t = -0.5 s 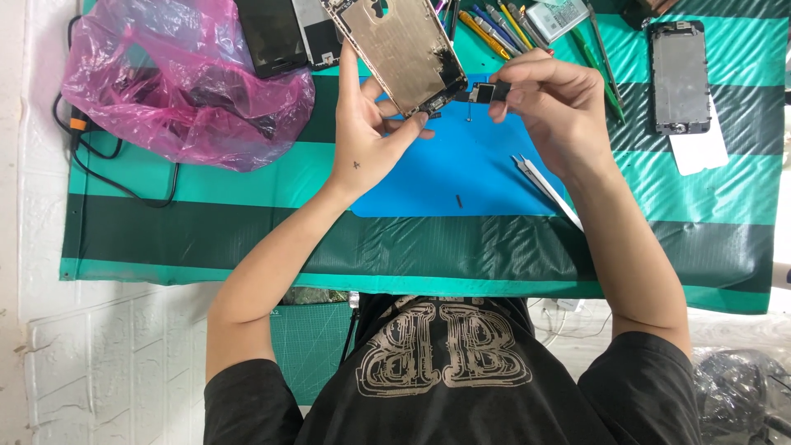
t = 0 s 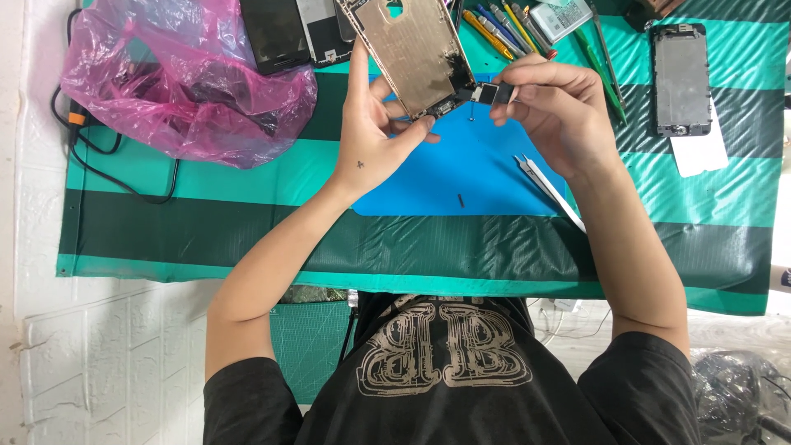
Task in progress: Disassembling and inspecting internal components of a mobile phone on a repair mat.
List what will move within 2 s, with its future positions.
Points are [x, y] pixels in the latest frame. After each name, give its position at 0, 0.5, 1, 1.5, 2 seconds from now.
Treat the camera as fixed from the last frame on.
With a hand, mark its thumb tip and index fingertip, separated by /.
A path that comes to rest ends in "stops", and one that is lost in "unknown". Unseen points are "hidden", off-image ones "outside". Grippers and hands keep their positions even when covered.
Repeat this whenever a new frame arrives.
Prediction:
gold phone rear housing: [409, 51] [416, 56] [420, 59] [431, 63] [436, 66]
small black speaker module: [491, 94] [545, 51] [513, 79] [464, 112] [447, 116]
right hand: [519, 93]/[506, 79] [565, 59]/[567, 50] [519, 105]/[531, 64] [470, 116]/[484, 101] [460, 126]/[475, 99]

